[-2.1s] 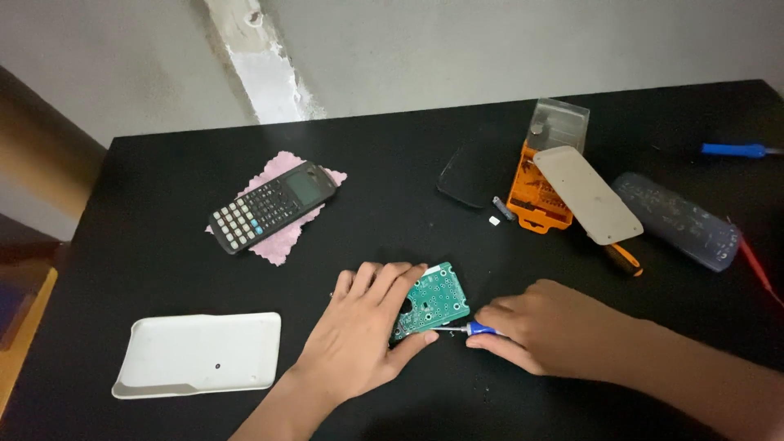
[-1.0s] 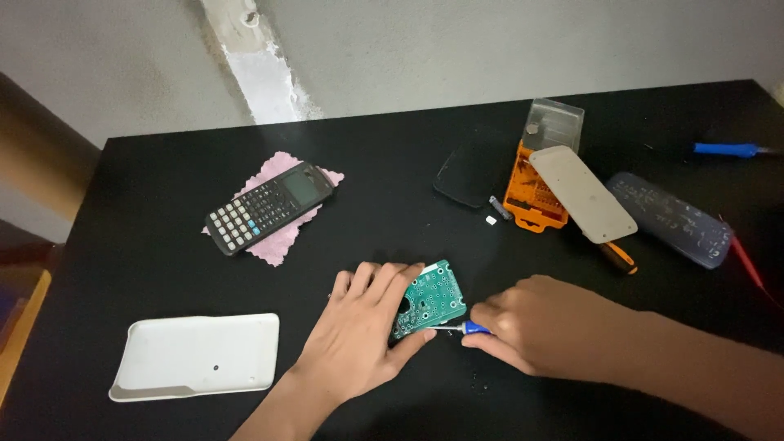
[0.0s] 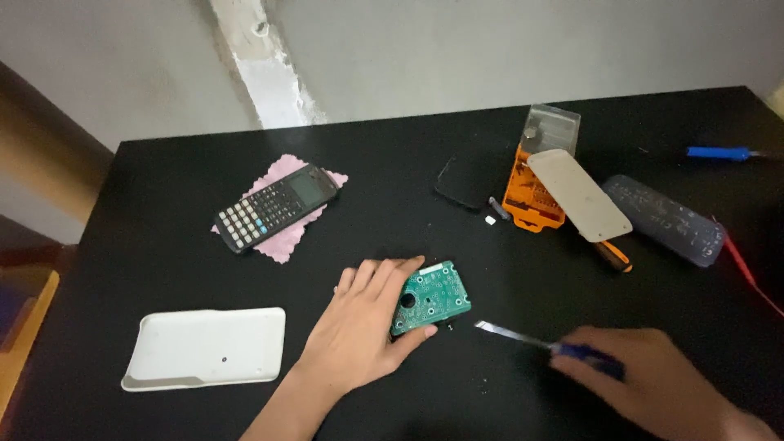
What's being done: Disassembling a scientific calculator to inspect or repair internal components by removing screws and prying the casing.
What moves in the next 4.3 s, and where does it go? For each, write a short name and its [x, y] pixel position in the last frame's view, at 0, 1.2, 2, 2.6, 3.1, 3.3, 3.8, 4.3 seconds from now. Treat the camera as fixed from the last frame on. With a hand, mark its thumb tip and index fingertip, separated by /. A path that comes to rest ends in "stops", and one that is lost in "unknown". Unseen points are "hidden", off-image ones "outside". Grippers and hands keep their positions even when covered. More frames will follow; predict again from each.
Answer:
blue-handled screwdriver: [564, 350] [616, 329] stops
green circuit board with display: [429, 298] [425, 299] [479, 252] [498, 231] [494, 231] [494, 229] [475, 240] [480, 245]
left hand: [436, 328]/[425, 261] [408, 366]/[361, 236] [376, 363]/[347, 244] [341, 303]/[337, 318] [317, 301]/[323, 301] [306, 324]/[311, 308] [319, 328]/[322, 321] [321, 324]/[322, 319]
right hand: [561, 370]/[549, 361] [475, 286]/[467, 302] [540, 251]/[525, 250] [553, 237]/[541, 242] [548, 235]/[538, 241] [543, 236]/[528, 240] [527, 245]/[515, 239] [530, 247]/[523, 238]

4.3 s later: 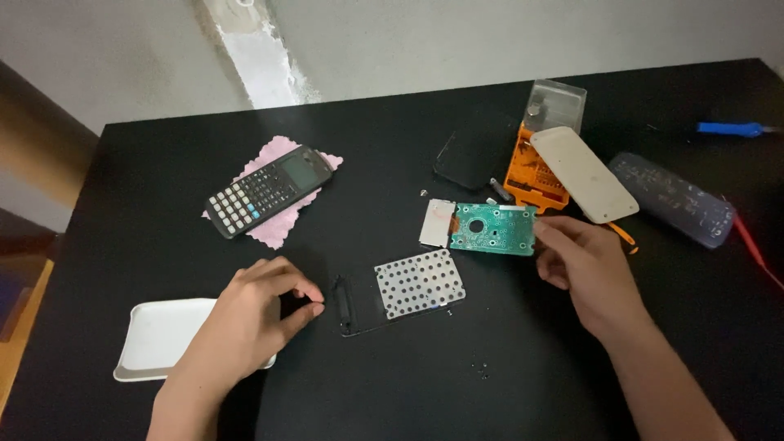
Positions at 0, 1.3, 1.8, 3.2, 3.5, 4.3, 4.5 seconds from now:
green circuit board with display: [483, 228] [463, 269] [455, 283] [451, 266] [452, 256] [441, 215] [438, 220]
left hand: [319, 312]/[320, 306] [383, 298]/[361, 272] [381, 306]/[375, 296] [380, 305]/[375, 302] [383, 310]/[381, 307] [377, 331]/[334, 256] [383, 341]/[349, 266]
right hand: [536, 229]/[528, 220] [525, 251]/[502, 254] [516, 271]/[502, 271] [511, 261]/[496, 256] [510, 253]/[497, 249] [490, 229]/[481, 238] [484, 231]/[477, 239]

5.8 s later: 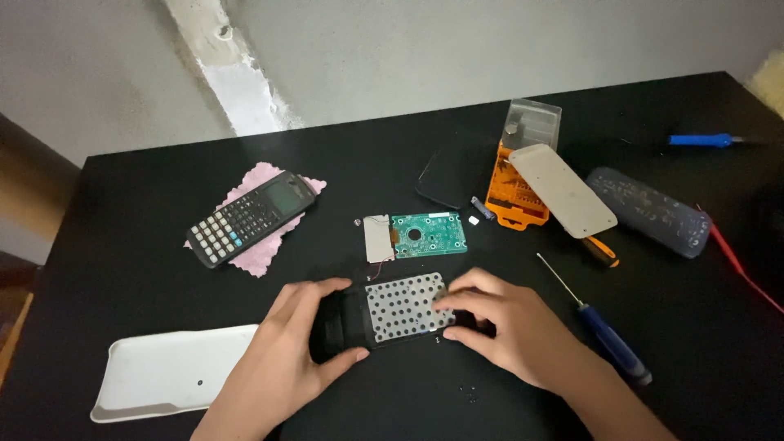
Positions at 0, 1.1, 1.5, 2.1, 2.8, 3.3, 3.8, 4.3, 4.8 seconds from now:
gray rubber keypad membrane: [409, 306] [491, 262] [481, 263] stops
black calculator front casing with keys: [386, 314] [376, 321] [371, 321] [366, 321] [364, 325] [370, 323] stops
left hand: [364, 354]/[349, 285] [364, 360]/[353, 279] [362, 357]/[357, 276] [363, 356]/[355, 274] [363, 356]/[355, 274] [365, 357]/[353, 268] stops
right hand: [448, 336]/[432, 310] [528, 244]/[525, 236] [496, 266]/[507, 240] [410, 353]/[384, 338] [420, 336]/[405, 311] [452, 356]/[437, 338] [447, 358]/[435, 341] [445, 358]/[436, 343] [442, 353]/[438, 348]

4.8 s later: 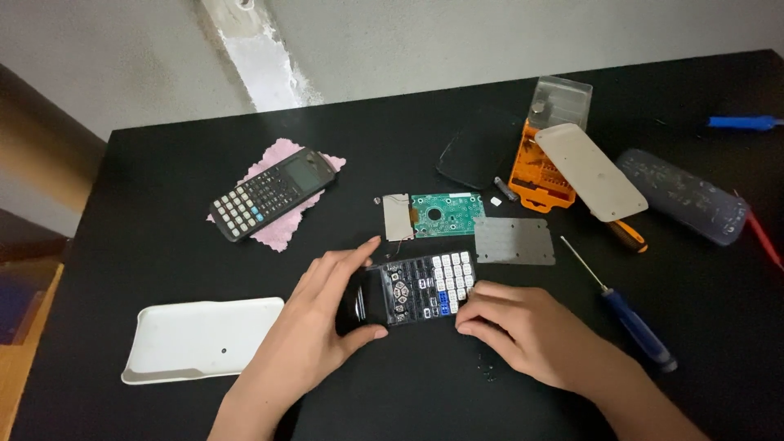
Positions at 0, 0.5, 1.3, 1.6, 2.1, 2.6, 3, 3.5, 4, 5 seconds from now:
right hand: [464, 332]/[459, 327] [438, 256]/[432, 255] [417, 263]/[415, 257] [446, 240]/[440, 234] [666, 225]/[661, 221] [644, 235]/[642, 229] [647, 234]/[645, 226] [472, 328]/[456, 290] [437, 325]/[419, 300] [452, 319]/[436, 296]

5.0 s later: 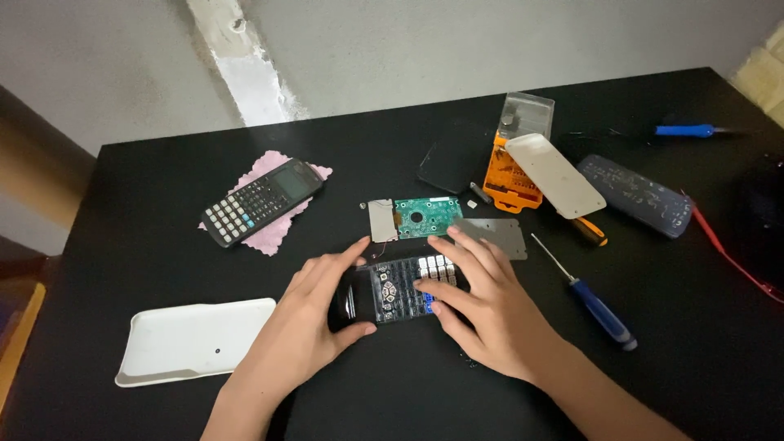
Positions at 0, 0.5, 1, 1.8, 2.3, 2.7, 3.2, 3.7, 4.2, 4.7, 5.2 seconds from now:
left hand: [375, 331]/[366, 240] [374, 330]/[366, 241] [374, 330]/[365, 240] [373, 331]/[366, 241] [374, 332]/[367, 240] [374, 332]/[367, 243] [375, 330]/[369, 242] [377, 330]/[370, 242] [376, 332]/[368, 240] [378, 335]/[366, 241] [318, 288]/[296, 231]
right hand: [434, 304]/[419, 285] [427, 322]/[409, 310] [431, 324]/[417, 319] [421, 325]/[410, 311] [417, 323]/[399, 309] [422, 315]/[397, 301] [432, 309]/[399, 288] [415, 325]/[391, 297] [585, 269]/[573, 248] [602, 261]/[615, 221] [566, 218]/[573, 195]

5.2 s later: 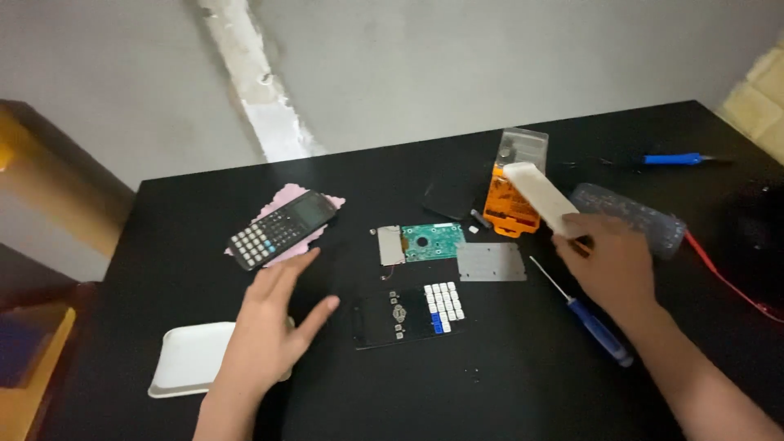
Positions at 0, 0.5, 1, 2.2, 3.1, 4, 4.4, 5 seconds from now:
off-white calculator back panel: [545, 201] [596, 209] [588, 215] stops
assembled black scientific calculator: [283, 230] [294, 223] [295, 217] [355, 189] stops
pink cleaning cloth: [288, 236] [288, 236] [288, 236] [282, 253] [443, 252] [411, 311] [412, 306] [440, 270]
left hand: [334, 302]/[315, 252] [302, 241]/[279, 214] [307, 237]/[292, 207] [259, 269]/[248, 262] [403, 344]/[374, 275] [407, 342]/[381, 284] stops
right hand: [560, 240]/[566, 219] [647, 226]/[640, 229] [650, 224]/[645, 215] [653, 225]/[653, 217] [461, 264]/[444, 243] [424, 326]/[407, 324] [421, 320]/[409, 310] [456, 280]/[435, 243]

